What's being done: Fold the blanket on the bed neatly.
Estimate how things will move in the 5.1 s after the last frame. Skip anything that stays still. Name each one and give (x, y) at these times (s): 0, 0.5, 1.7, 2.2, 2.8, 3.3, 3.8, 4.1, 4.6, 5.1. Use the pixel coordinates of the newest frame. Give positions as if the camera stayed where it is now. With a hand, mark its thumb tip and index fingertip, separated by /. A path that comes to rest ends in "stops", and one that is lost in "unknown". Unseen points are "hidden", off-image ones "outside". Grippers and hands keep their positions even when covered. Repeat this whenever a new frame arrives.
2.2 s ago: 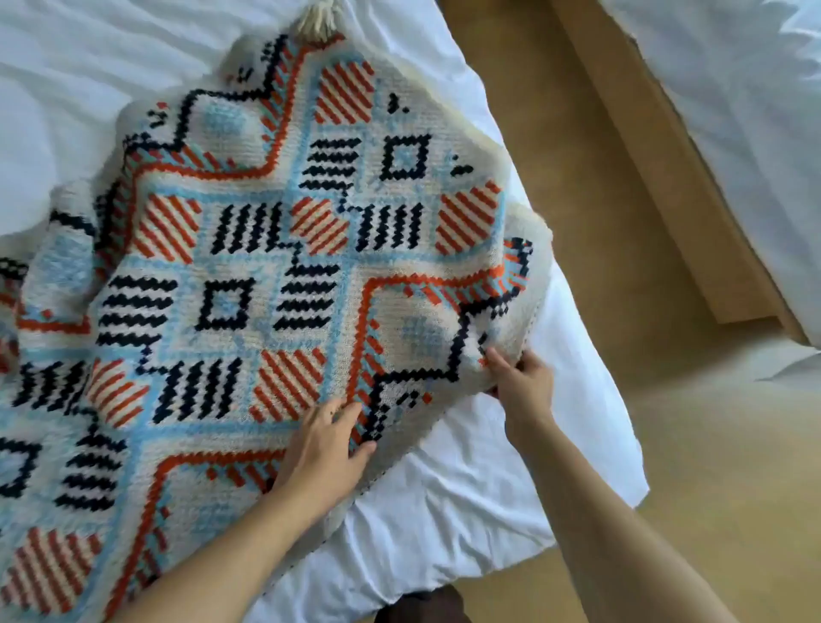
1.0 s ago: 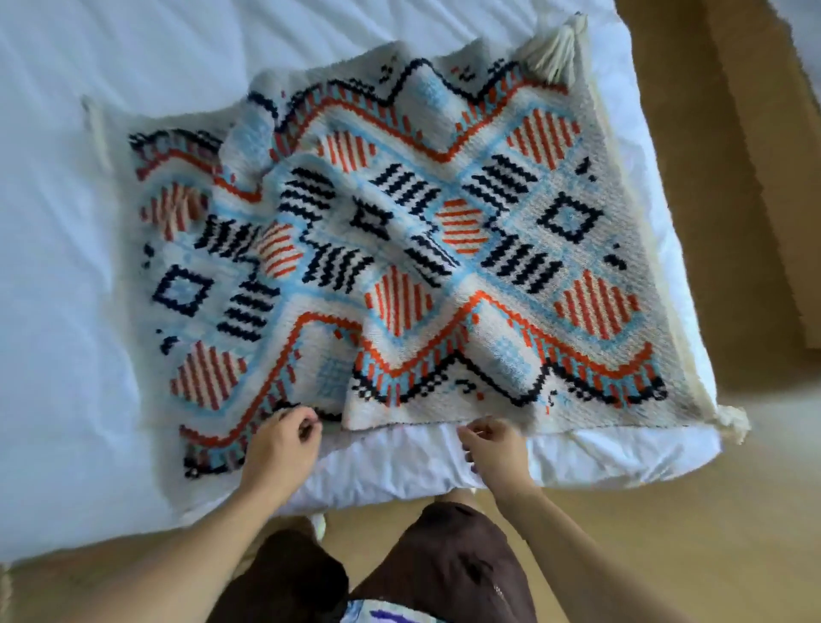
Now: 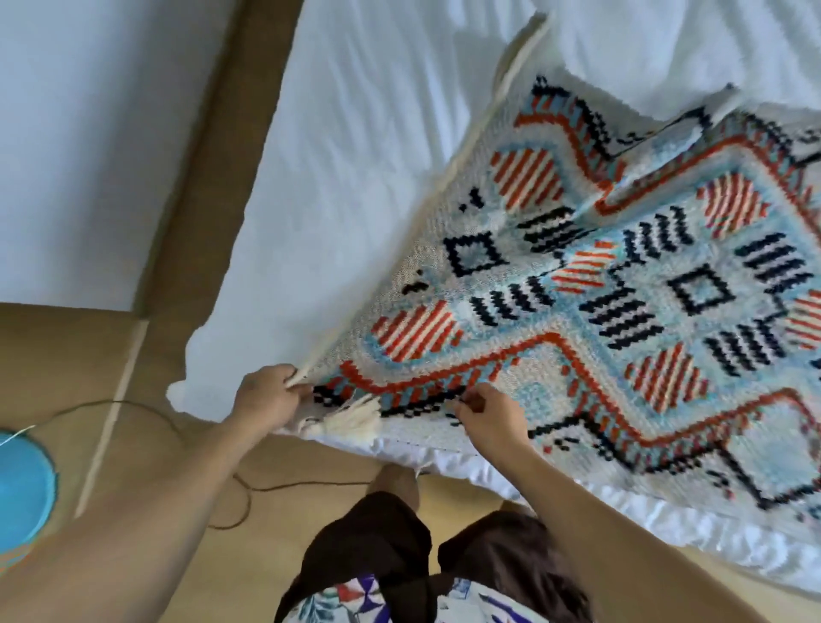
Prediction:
patterned knit blanket with tassels: (693, 295) (701, 260) (696, 241) (680, 278) (651, 274) (607, 151) (819, 248) outside outside outside
left hand: (311, 386)/(296, 393) (456, 180)/(443, 185) (439, 64)/(397, 77) (369, 374)/(359, 377) (374, 309)/(341, 331) (435, 223)/(399, 224) (809, 248)/(776, 240) outside outside (661, 507)/(675, 485)
right hand: (454, 397)/(462, 405) (491, 242)/(499, 231) (521, 156)/(547, 128) (441, 372)/(450, 345) (414, 232)/(429, 217) (429, 131)/(435, 84) (820, 46)/(813, 56) outside outside outside

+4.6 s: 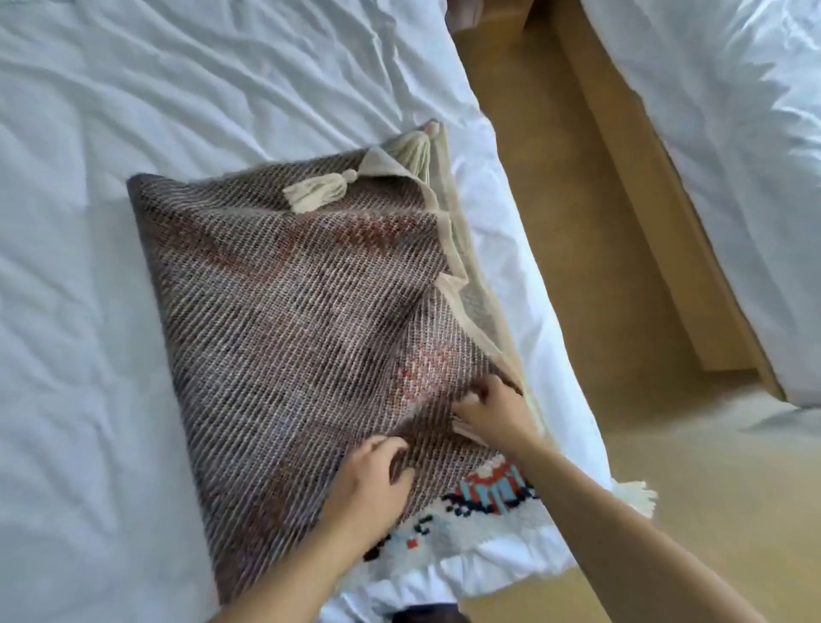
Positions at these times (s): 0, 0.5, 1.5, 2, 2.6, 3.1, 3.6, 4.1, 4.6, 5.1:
patterned knit blanket with tassels: (327, 347) (344, 359) (347, 394) (348, 340) (339, 298) (337, 308) (347, 352) (352, 384) (361, 591) outside
left hand: (416, 459)/(409, 434) outside/(260, 603) (310, 561)/(308, 540) (343, 305)/(332, 272) (367, 235)/(355, 201) (358, 252)/(350, 220) (303, 429)/(283, 399) (258, 601)/(250, 615) outside outside
right hand: (452, 403)/(475, 388) (550, 517)/(543, 516) (512, 525)/(515, 514) (426, 231)/(427, 212) (445, 122)/(463, 103) (469, 119)/(460, 142) (478, 368)/(500, 364) (555, 504)/(571, 535) outside unknown

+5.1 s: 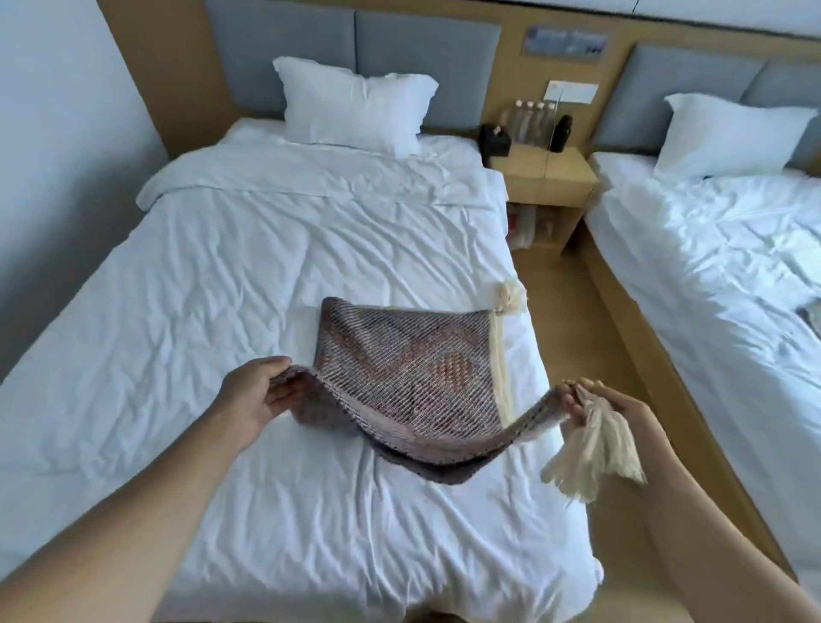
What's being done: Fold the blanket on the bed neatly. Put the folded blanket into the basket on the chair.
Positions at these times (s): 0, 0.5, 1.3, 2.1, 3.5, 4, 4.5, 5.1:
patterned knit blanket with tassels: (410, 398) (418, 338) (411, 360) (424, 449) (468, 460) (507, 472) outside outside
left hand: (291, 365)/(292, 362) (330, 294)/(330, 298) (328, 392)/(318, 401) (368, 472)/(362, 457) (479, 416)/(463, 398) (486, 413)/(472, 400) (788, 536)/(761, 498) outside

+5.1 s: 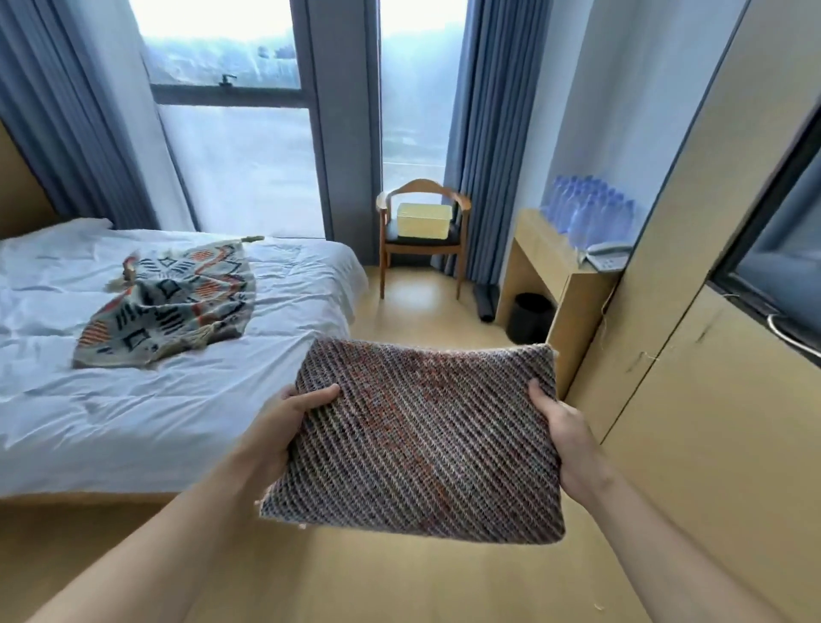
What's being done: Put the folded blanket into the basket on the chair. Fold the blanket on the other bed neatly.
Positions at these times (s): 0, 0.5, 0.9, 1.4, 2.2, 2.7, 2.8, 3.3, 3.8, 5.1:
patterned knit blanket with tassels: (423, 439) (407, 292) (402, 240) (421, 200) (424, 182) (438, 189) (437, 193) (425, 203) (424, 209) (423, 222)
left hand: (343, 394)/(338, 396) (357, 270)/(357, 272) (367, 219)/(370, 225) (394, 184)/(393, 188) (406, 172)/(404, 169) (419, 184)/(417, 186) (418, 190)/(416, 191) (410, 198)/(406, 199) (409, 208)/(404, 209) (418, 220)/(412, 218)
right hand: (530, 381)/(506, 398) (469, 261)/(463, 269) (450, 216)/(446, 224) (457, 184)/(455, 191) (451, 173)/(451, 178) (458, 181)/(458, 186) (455, 185)/(456, 191) (442, 201)/(442, 205) (439, 203)/(444, 210) (429, 221)/(434, 222)

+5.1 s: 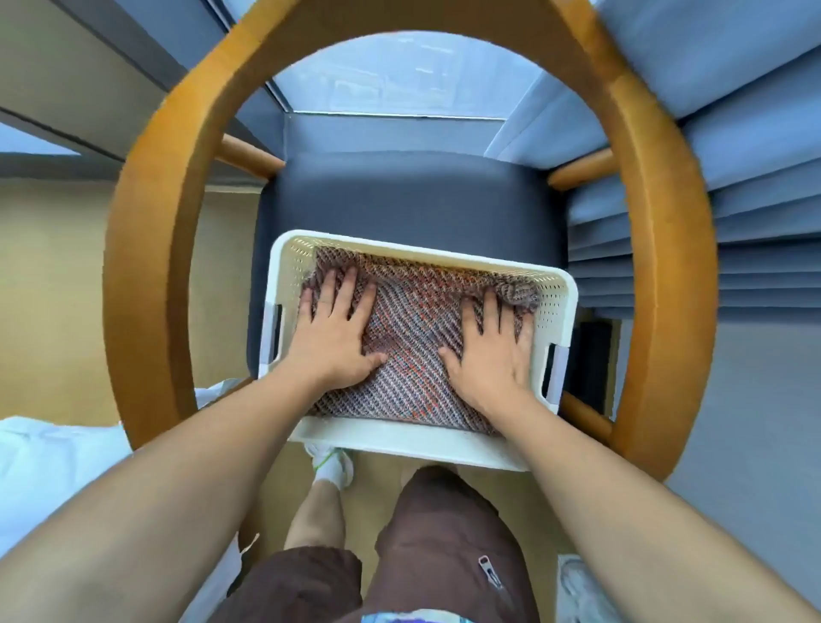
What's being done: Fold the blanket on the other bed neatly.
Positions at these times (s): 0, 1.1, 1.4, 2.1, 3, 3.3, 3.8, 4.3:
left hand: (390, 343)/(369, 278) outside outside outside outside outside outside outside
right hand: (442, 340)/(469, 299) outside outside outside outside/(29, 598) outside outside outside

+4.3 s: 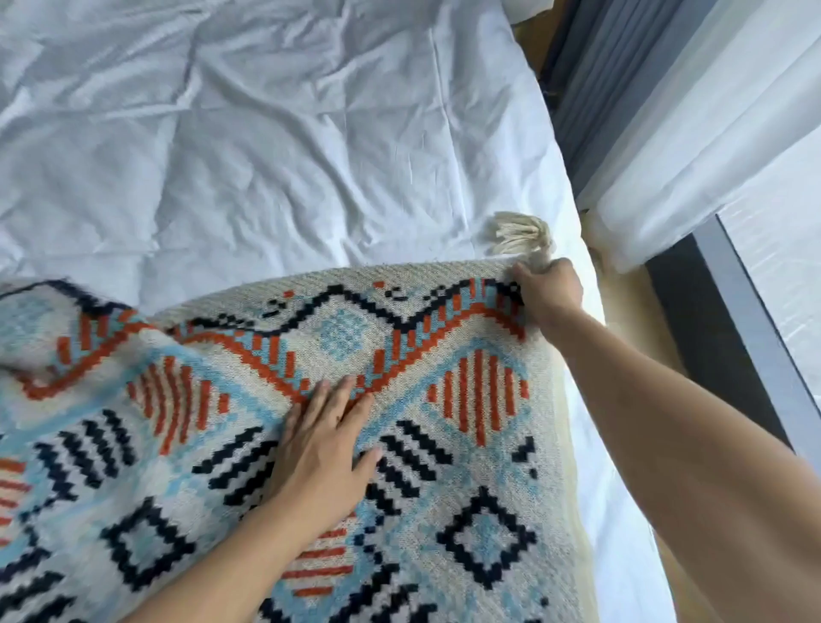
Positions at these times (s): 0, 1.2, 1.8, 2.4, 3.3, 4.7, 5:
patterned knit blanket with tassels: (167, 527) (21, 603) outside outside outside outside outside
left hand: (376, 437)/(361, 377) outside outside outside outside outside outside
right hand: (521, 264)/(541, 269) outside outside outside outside outside outside

